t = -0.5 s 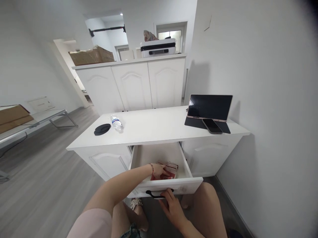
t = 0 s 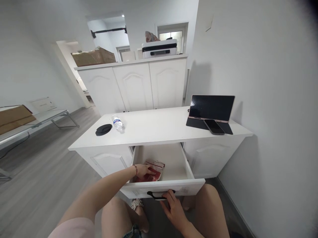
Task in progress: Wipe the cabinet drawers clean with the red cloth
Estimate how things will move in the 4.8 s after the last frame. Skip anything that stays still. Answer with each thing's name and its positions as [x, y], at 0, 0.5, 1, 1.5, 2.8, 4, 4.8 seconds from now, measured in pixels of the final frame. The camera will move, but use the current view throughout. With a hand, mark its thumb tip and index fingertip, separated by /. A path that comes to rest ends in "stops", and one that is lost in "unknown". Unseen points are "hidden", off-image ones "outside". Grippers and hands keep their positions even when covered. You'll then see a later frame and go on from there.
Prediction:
red patterned cloth: [152, 172] [149, 172] [151, 160] [152, 155] [103, 203] [135, 177] [139, 181]
left hand: [146, 182]/[156, 175] [142, 186]/[152, 169] [145, 174]/[153, 158] [151, 164]/[155, 153] [87, 207]/[88, 197] [149, 184]/[143, 174] [153, 187]/[145, 180]
right hand: [163, 201]/[161, 198] [163, 201]/[161, 199] [163, 202]/[161, 199] [163, 201]/[161, 198] [161, 194]/[162, 193] [164, 193]/[161, 186] [198, 181]/[196, 171]

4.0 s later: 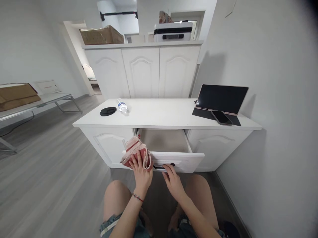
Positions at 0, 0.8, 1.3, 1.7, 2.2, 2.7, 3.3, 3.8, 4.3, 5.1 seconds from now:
red patterned cloth: [137, 154] [141, 159] [163, 161] [181, 166] [178, 172] [147, 171] [136, 163] [164, 161] [154, 160] [145, 188]
left hand: [150, 163]/[145, 152] [154, 166]/[147, 157] [170, 172]/[170, 158] [186, 178]/[190, 164] [174, 180]/[183, 171] [143, 178]/[153, 173] [140, 172]/[144, 162] [165, 174]/[171, 162] [155, 171]/[161, 161] unknown
right hand: [164, 173]/[161, 166] [201, 163]/[200, 154] [203, 157]/[197, 153] [204, 155]/[197, 153] [205, 155]/[197, 153] [204, 155]/[197, 153] [204, 155]/[197, 153] [204, 155]/[197, 153] [204, 155]/[197, 153] [170, 172]/[169, 164]

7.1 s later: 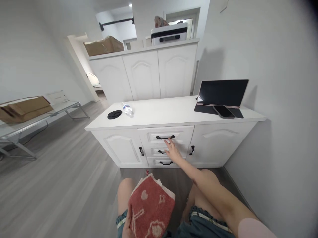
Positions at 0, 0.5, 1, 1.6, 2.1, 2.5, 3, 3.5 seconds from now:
red patterned cloth: [151, 208] [151, 213] [154, 212] [156, 202] [156, 192] [157, 196] [157, 201] [155, 188]
white drawer with black handle: [163, 152] [163, 152] [163, 152] [163, 152] [163, 152] [166, 151] [168, 161] [169, 173]
left hand: [130, 208]/[139, 196] [130, 207]/[141, 199] [136, 206]/[147, 199] [132, 205]/[137, 193] [145, 190]/[151, 186] unknown
right hand: [167, 150]/[165, 142] [183, 200]/[179, 200] [177, 189]/[174, 188] [168, 138]/[166, 142] [167, 154]/[166, 150] [169, 159]/[166, 153] [169, 170]/[167, 165] [169, 180]/[168, 179]

